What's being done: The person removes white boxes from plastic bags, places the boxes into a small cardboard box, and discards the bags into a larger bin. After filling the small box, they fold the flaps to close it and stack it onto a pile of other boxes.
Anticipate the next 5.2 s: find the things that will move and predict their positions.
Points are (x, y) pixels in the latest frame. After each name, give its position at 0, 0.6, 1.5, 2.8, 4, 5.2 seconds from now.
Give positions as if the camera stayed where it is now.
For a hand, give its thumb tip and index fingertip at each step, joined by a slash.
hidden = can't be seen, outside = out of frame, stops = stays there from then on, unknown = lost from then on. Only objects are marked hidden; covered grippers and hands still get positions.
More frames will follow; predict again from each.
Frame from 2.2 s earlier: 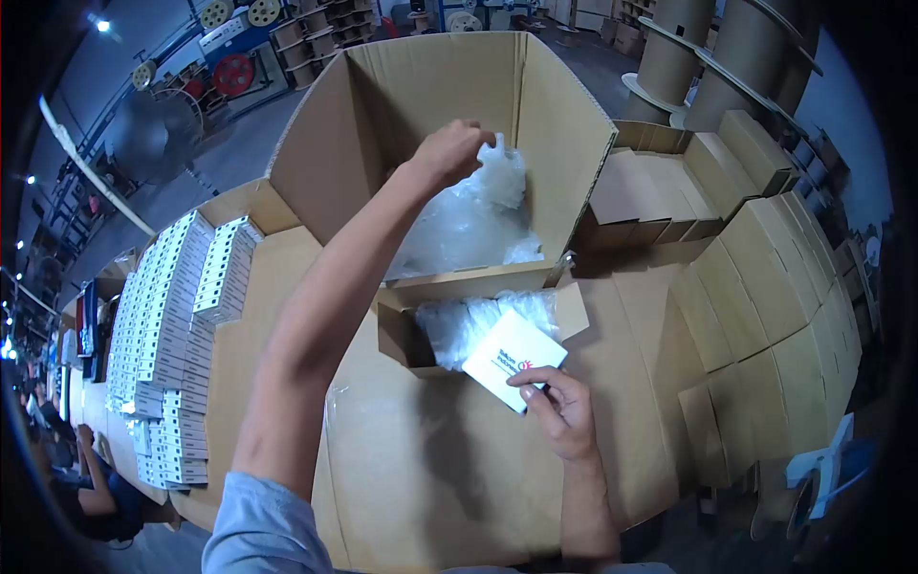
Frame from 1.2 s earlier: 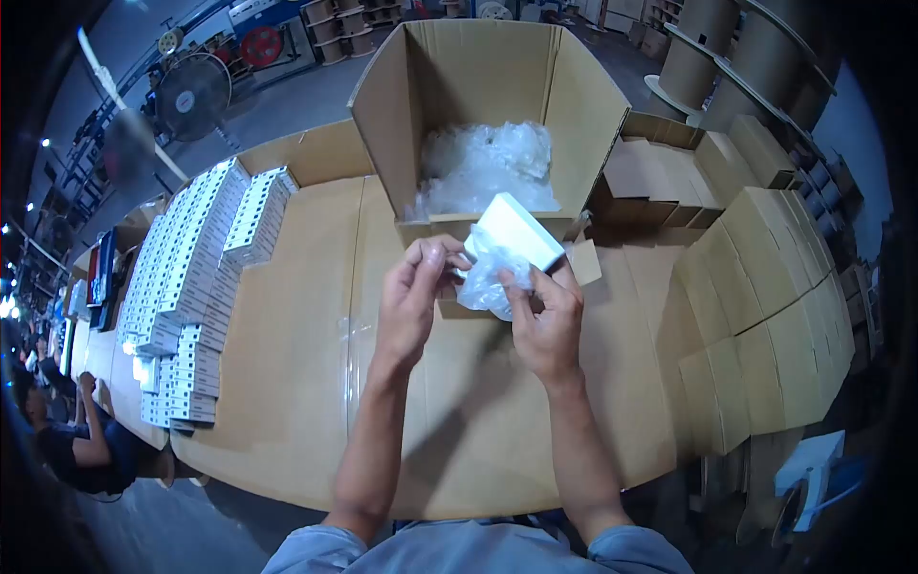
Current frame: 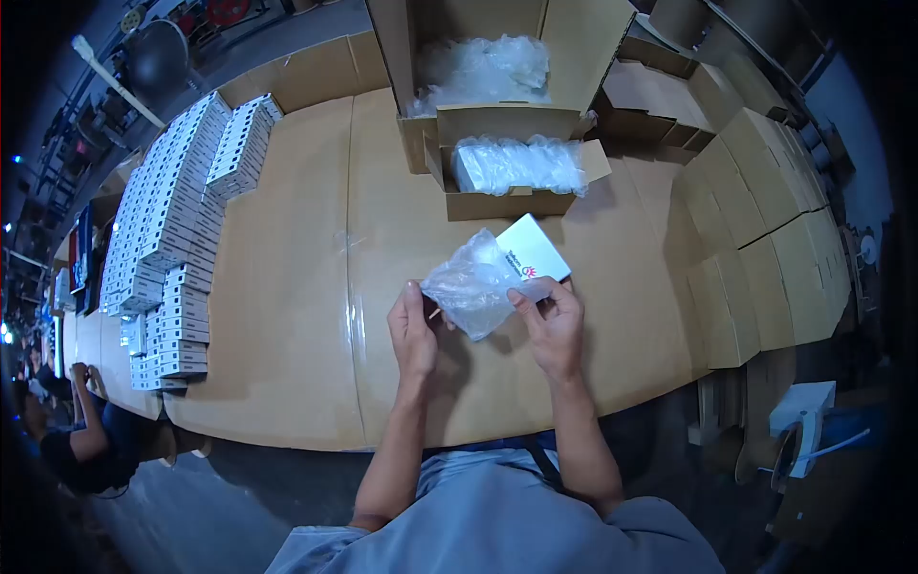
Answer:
white product box with logo: (528, 255) (517, 264) (520, 284) (530, 247) (484, 288) (482, 306)
clear plastic bag: (475, 284) (486, 296) (502, 301) (489, 325) (476, 330) (479, 309)
left hand: (413, 283)/(439, 277) (463, 288)/(458, 287) (505, 313)/(498, 299) (505, 341)/(467, 284) (442, 293)/(439, 282) (461, 298)/(471, 293)
right hand: (507, 296)/(514, 292) (500, 310)/(509, 299) (512, 330)/(517, 312) (516, 322)/(540, 286) (523, 305)/(517, 290) (496, 314)/(495, 298)

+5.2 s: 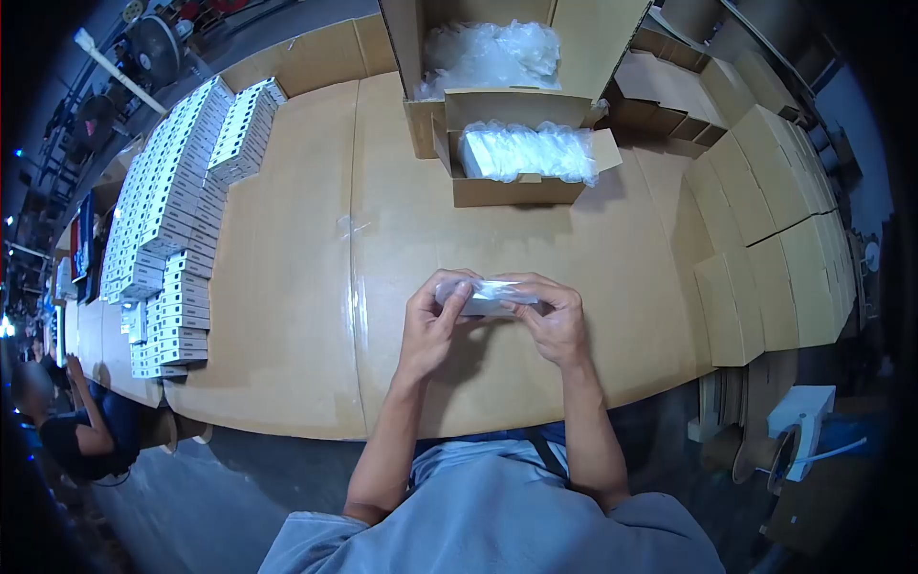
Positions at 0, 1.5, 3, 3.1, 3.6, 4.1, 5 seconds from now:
white product box with logo: (488, 296) (468, 224) (472, 143) (466, 143) hidden hidden hidden
clear plastic bag: (485, 298) (464, 224) (472, 143) (466, 143) hidden hidden hidden
white product box with logo: hidden (219, 167) (210, 164) (219, 173) (342, 108) (616, 63) outside
clear plastic bag: hidden hidden hidden hidden hidden (536, 20) (496, 5)
left hand: (467, 286)/(476, 281) (416, 257)/(407, 212) (230, 177)/(219, 160) (232, 188)/(224, 175) (360, 218)/(352, 208) (525, 20)/(531, 8) (492, 4)/(493, 7)
right hand: (502, 304)/(501, 287) (509, 240)/(511, 221) (452, 205)/(456, 157) (449, 207)/(453, 151) (410, 225)/(406, 169) (582, 164)/(575, 143) (537, 7)/outside

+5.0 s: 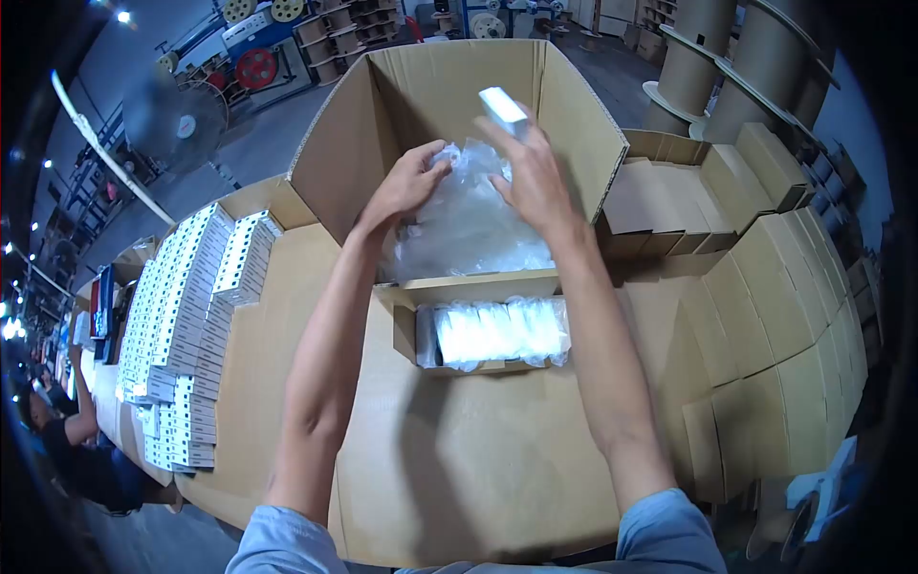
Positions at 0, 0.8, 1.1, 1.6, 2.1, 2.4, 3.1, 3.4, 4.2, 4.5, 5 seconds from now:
white product box with logo: (505, 112) (467, 123) (453, 136) (459, 247) (426, 542) (444, 529) (438, 525) (446, 520) (442, 523) (466, 519) (387, 540)
clear plastic bag: (456, 161) (439, 176) (440, 161) (446, 241) (449, 490) (441, 488) (442, 506) (452, 488) (444, 468) (450, 490) (446, 482)
left hand: (450, 161)/(454, 161) (424, 197)/(422, 175) (429, 182)/(424, 160) (424, 231)/(425, 232) (432, 457)/(435, 455) (386, 474)/(395, 445) (436, 510)/(429, 468) (438, 485)/(426, 476) (447, 496)/(426, 453) (444, 505)/(428, 472) (443, 494)/(426, 464)
right hand: (495, 166)/(484, 127) (452, 173)/(457, 140) (451, 159)/(462, 148) (488, 257)/(496, 258) (459, 490)/(474, 461) (489, 470)/(476, 473) (464, 501)/(470, 490) (462, 492)/(472, 484) (467, 494)/(474, 480) (534, 479)/(570, 438) (470, 484)/(503, 467)

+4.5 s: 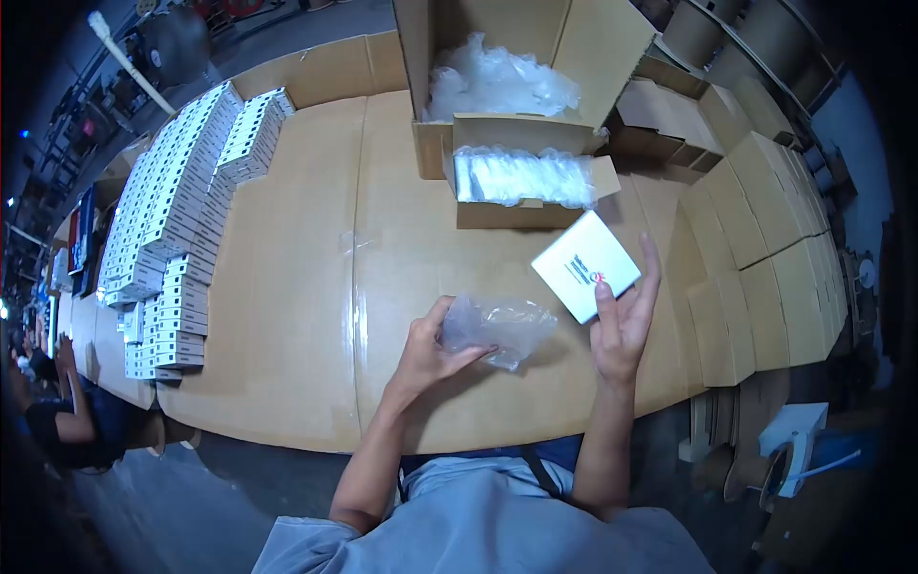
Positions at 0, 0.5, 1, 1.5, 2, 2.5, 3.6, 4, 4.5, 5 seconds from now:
white product box with logo: (585, 267) (527, 272) (529, 289) (490, 297) (482, 312) (492, 312) (484, 319) (486, 319) (494, 228) (481, 167)
clear plastic bag: (496, 330) (490, 323) (489, 329) (485, 320) (482, 307) (487, 311) (476, 316) (478, 319) (486, 224) (480, 160)
left hand: (491, 347)/(473, 308) (488, 336)/(469, 301) (490, 342)/(472, 310) (461, 309)/(473, 301) (438, 294)/(458, 282) (433, 294)/(455, 276) (437, 294)/(451, 278) (474, 335)/(473, 294) (413, 280)/(402, 247) (420, 217)/(407, 161)
right hand: (602, 283)/(628, 245) (546, 282)/(576, 264) (544, 280)/(560, 259) (508, 277)/(515, 257) (518, 306)/(522, 291) (504, 321)/(511, 291) (497, 334)/(496, 306) (502, 330)/(496, 300) (526, 250)/(531, 236) (487, 195)/(495, 169)

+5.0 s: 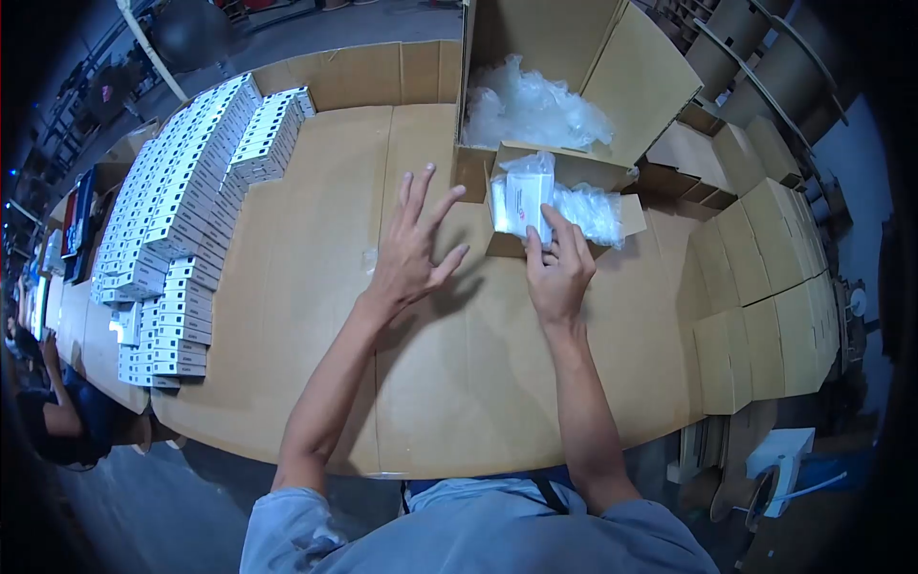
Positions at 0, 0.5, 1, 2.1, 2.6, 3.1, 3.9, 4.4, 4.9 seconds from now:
white product box with logo: (529, 201) (517, 193) (515, 205) (512, 296) hidden hidden hidden hidden hidden
clear plastic bag: (529, 194) (517, 187) (516, 203) (514, 295) hidden hidden hidden hidden hidden
small brown cardboard box with flap lid: (556, 214) (556, 214) (559, 215) (558, 300) (551, 295) (553, 297) (553, 297) (560, 304) (560, 303)
left hand: (461, 245)/(458, 188) (499, 230)/(483, 176) (490, 209)/(474, 176) (507, 316)/(474, 272) (538, 326)/(485, 251) (547, 315)/(497, 244) (546, 309)/(493, 245) (524, 318)/(510, 300) (526, 327)/(532, 306)
right hand: (532, 230)/(543, 206) (515, 211)/(520, 191) (490, 250)/(516, 204) (620, 334)/(627, 297) (582, 330)/(619, 278) (573, 337)/(612, 283) (556, 329)/(606, 284) (571, 319)/(613, 296) (563, 350)/(572, 340)

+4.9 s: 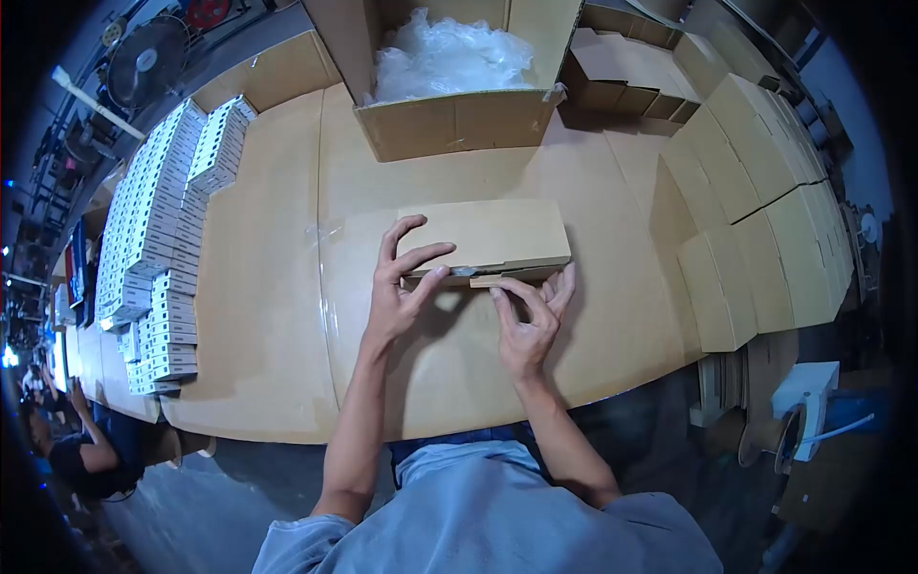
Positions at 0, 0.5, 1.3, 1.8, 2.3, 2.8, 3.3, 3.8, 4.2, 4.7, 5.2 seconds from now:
small brown cardboard box with flap lid: (483, 241) (482, 240) (479, 240) (480, 239) (478, 238) (532, 209) (669, 173) (677, 185) stops
small brown cardboard box with flap lid: (597, 67) (597, 67) (597, 67) (597, 67) (597, 67) (597, 67) (597, 67) (597, 67) (591, 57) (670, 30) (480, 273)
left hand: (444, 272)/(447, 249) (434, 266)/(446, 254) (466, 284)/(463, 277) (470, 278)/(460, 274) (475, 275)/(461, 230) (552, 251)/(511, 179) (674, 196)/(669, 136) (669, 145)/(657, 111) (622, 76)/(580, 39) (710, 47)/(687, 10) (416, 310)/(420, 227)
right hand: (497, 292)/(502, 280) (559, 262)/(562, 253) (503, 279)/(511, 275) (502, 278)/(516, 271) (510, 272)/(529, 230) (630, 259)/(659, 235) (720, 325)/(737, 304) (722, 323)/(737, 302) (722, 320)/(737, 300) (709, 312)/(742, 293) (526, 316)/(530, 261)

